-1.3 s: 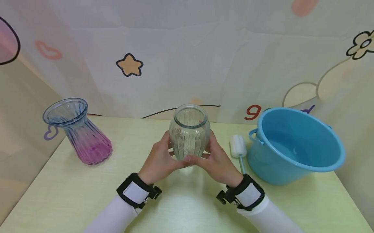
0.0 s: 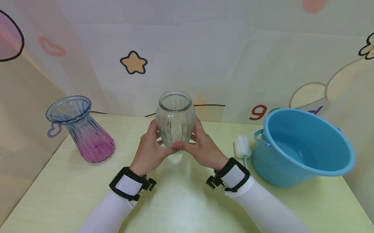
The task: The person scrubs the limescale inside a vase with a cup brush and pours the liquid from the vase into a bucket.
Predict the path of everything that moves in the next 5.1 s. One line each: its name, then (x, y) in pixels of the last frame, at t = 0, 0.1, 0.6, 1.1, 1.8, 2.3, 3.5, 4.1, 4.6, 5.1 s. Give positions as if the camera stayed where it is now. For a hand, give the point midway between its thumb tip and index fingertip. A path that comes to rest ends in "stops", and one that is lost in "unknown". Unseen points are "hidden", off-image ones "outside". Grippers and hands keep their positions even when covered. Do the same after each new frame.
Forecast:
clear ribbed glass vase: (175, 121) (174, 120) (168, 116) (161, 114) (153, 111) (146, 110) (136, 110) (131, 110) (128, 110) (125, 109)
left hand: (177, 131) (176, 130) (170, 127) (165, 123) (157, 120) (151, 119) (141, 118) (136, 118) (134, 117) (131, 116)
right hand: (182, 126) (181, 125) (175, 121) (170, 119) (161, 116) (157, 115) (149, 114) (145, 113) (143, 113) (142, 112)

